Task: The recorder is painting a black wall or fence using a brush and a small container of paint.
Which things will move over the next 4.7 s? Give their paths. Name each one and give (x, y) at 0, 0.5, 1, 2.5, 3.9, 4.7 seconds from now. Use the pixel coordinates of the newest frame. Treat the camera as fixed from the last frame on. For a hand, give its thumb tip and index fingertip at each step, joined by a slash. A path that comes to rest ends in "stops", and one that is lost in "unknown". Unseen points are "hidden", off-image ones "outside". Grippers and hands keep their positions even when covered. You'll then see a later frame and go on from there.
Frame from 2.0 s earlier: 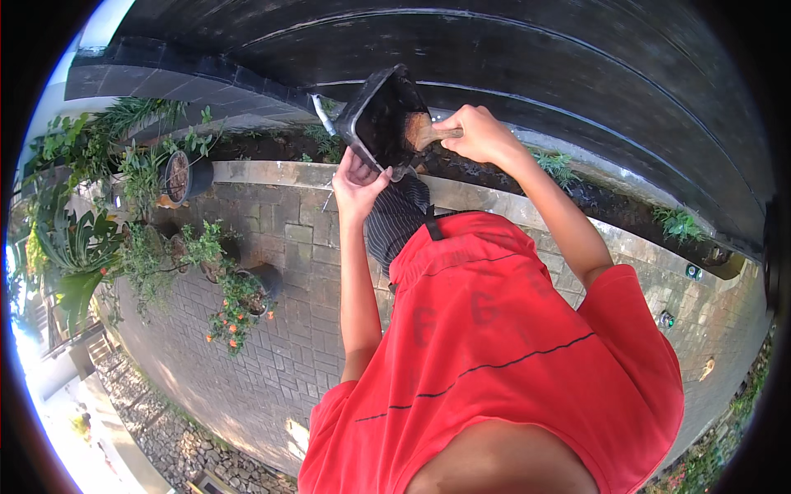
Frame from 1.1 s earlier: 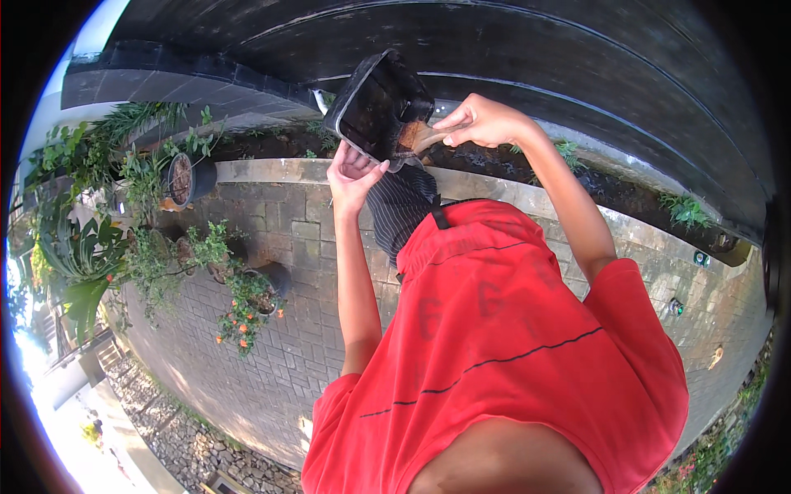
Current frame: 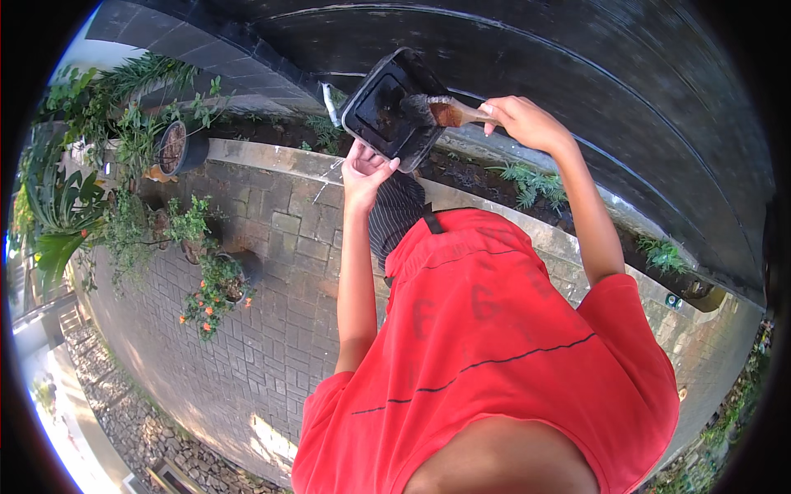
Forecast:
black square plastic paint container: (395, 109) (385, 102) (392, 108) (382, 102) (338, 138) (341, 168)
wooden-handled paintbrush: (450, 112) (416, 135) (401, 123) (424, 119) (487, 24) outside
left hand: (398, 164)/(377, 129) (391, 161)/(370, 133) (395, 163)/(362, 131) (378, 157)/(354, 118) (349, 182)/(321, 169) (351, 210)/(324, 201)
right hand: (486, 109)/(486, 118) (446, 133)/(452, 134) (429, 133)/(435, 133) (459, 123)/(455, 111) (486, 49)/(489, 42) (422, 24)/(455, 4)

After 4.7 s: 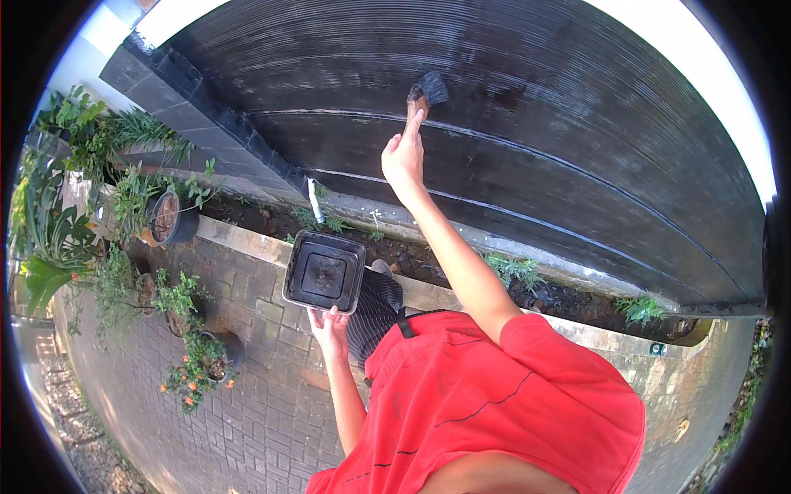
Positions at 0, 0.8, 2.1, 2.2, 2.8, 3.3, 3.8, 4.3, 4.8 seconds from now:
black square plastic paint container: (325, 272) (351, 235) (341, 251) (330, 267) (305, 280) (328, 248) (310, 263) stops
wooden-handled paintbrush: (419, 104) (510, 106) (401, 137) (389, 127) (450, 135) (588, 179) (456, 129) (525, 153) (566, 212)
left hand: (334, 312)/(309, 301) (346, 278)/(329, 263) (343, 291)/(320, 277) (334, 307)/(312, 297) (316, 320)/(296, 309) (329, 289)/(308, 278) (318, 302)/(296, 293) stops
right hand: (400, 137)/(430, 114) (515, 135)/(513, 121) (404, 158)/(404, 158) (391, 151)/(396, 150) (446, 143)/(440, 156) (577, 188)/(567, 201) (447, 148)/(452, 159) (541, 169)/(530, 174) (566, 222)/(549, 221)

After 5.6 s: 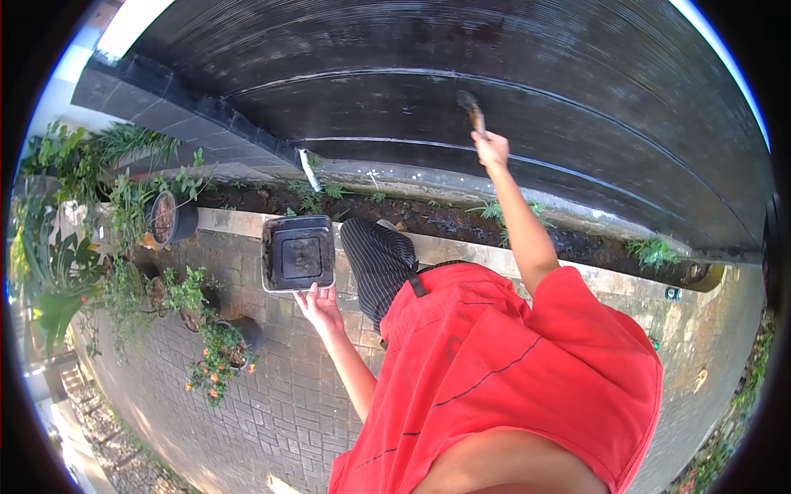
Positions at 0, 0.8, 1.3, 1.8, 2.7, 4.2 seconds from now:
black square plastic paint container: (298, 253) (278, 245) (231, 295) (209, 267) (210, 222) (204, 239)
wooden-handled paintbrush: (476, 119) (462, 183) (381, 205) (409, 233) (221, 227) (185, 253)
left hand: (313, 288)/(294, 285) (293, 278)/(276, 272) (244, 320)/(236, 319) (219, 294)/(212, 289) (223, 261)/(212, 241) (219, 282)/(204, 256)
right hand: (473, 134)/(475, 141) (459, 194)/(461, 198) (382, 208)/(378, 212) (417, 235)/(411, 238) (239, 238)/(240, 224) (188, 232)/(191, 224)

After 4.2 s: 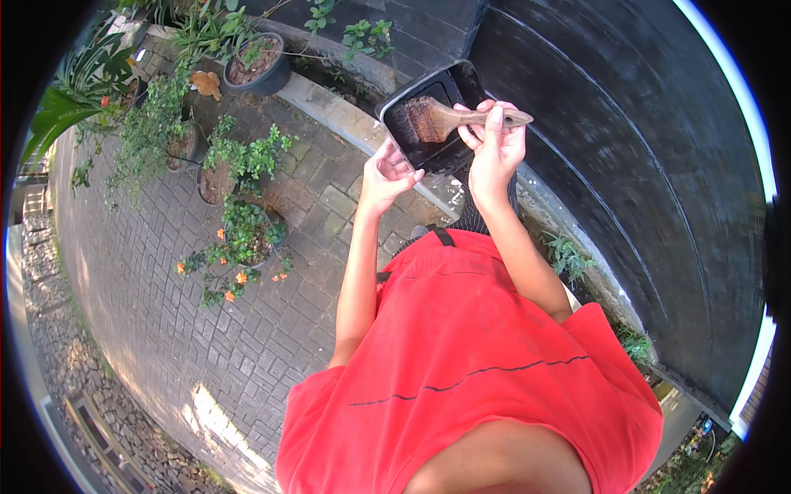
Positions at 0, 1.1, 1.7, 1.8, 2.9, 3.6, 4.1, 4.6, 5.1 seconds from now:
black square plastic paint container: (435, 117) (448, 134) (424, 130) (421, 128) (385, 151) (402, 128) (426, 128) (423, 128) (431, 112)
wooden-handled paintbrush: (442, 119) (466, 151) (459, 166) (462, 161) (564, 52) outside (679, 56) (653, 119) (649, 9)
left hand: (421, 176)/(406, 133) (440, 184)/(416, 152) (423, 182)/(392, 150) (423, 179)/(391, 149) (390, 189)/(364, 173) (397, 166)/(372, 151) (421, 162)/(400, 142) (416, 162)/(394, 143) (423, 147)/(401, 130)
right hand: (499, 111)/(494, 104) (486, 164)/(492, 158) (478, 182)/(479, 185) (482, 179)/(483, 181) (559, 58)/(549, 59) outside (693, 95)/(687, 66) (652, 134)/(657, 129) (670, 41)/(656, 15)

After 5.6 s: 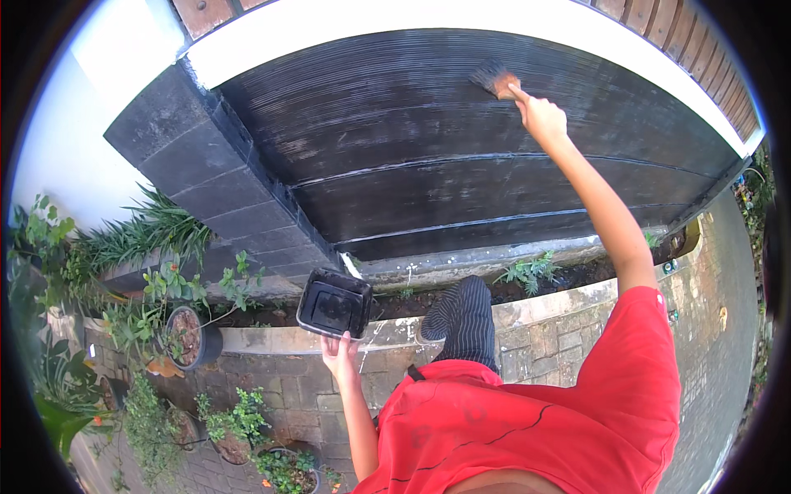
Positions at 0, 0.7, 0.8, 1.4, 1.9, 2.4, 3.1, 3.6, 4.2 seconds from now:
black square plastic paint container: (335, 305) (334, 318) (337, 319) (346, 312) (324, 343) (336, 312) (367, 302) (354, 300) (369, 289)
wooden-handled paintbrush: (506, 86) (375, 112) (397, 106) (479, 159) (345, 157) (519, 150) (510, 209) (499, 255) (411, 301)
left hand: (347, 336)/(326, 328) (345, 348)/(325, 343) (348, 348)/(328, 343) (356, 341)/(337, 334) (344, 370)/(322, 368) (349, 344)/(327, 339) (370, 332)/(354, 323) (367, 341)/(344, 327) (388, 334)/(353, 315)
right hand: (522, 106)/(511, 89) (406, 121)/(383, 112) (432, 115)/(406, 104) (494, 174)/(500, 169) (357, 166)/(368, 169) (521, 164)/(528, 170) (534, 366)/(534, 378) (500, 274)/(493, 279) (431, 309)/(432, 298)

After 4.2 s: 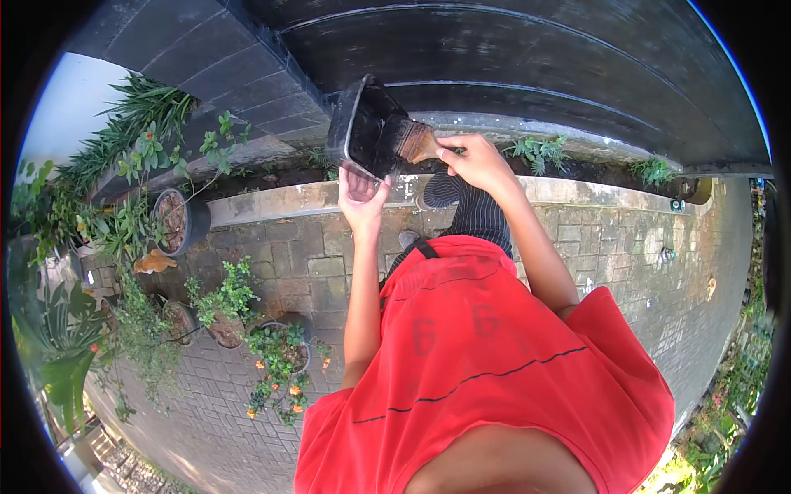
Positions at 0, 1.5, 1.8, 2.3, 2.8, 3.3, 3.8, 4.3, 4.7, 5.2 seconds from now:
black square plastic paint container: (370, 128) (372, 129) (378, 134) (388, 142) (362, 137) (349, 167) (366, 223) (370, 223) (362, 217) (366, 217)
wooden-handled paintbrush: (419, 143) (416, 125) (408, 134) (422, 144) (445, 133) (459, 102) (445, 63) (449, 77) (449, 65) (450, 64)
left hand: (389, 180)/(349, 159) (403, 175)/(359, 157) (401, 180)/(361, 161) (400, 194)/(364, 169) (382, 188)/(342, 170) (368, 210)/(328, 200) (381, 257)/(349, 251) (383, 255)/(351, 249) (372, 249)/(341, 243) (377, 249)/(347, 241)
right hand: (442, 153)/(443, 142) (437, 140)/(439, 130) (425, 149)/(428, 146) (442, 136)/(441, 129) (476, 139)/(469, 140) (471, 115)/(461, 118) (440, 72)/(436, 75) (453, 90)/(456, 86) (447, 77)/(446, 77) (450, 74)/(443, 76)

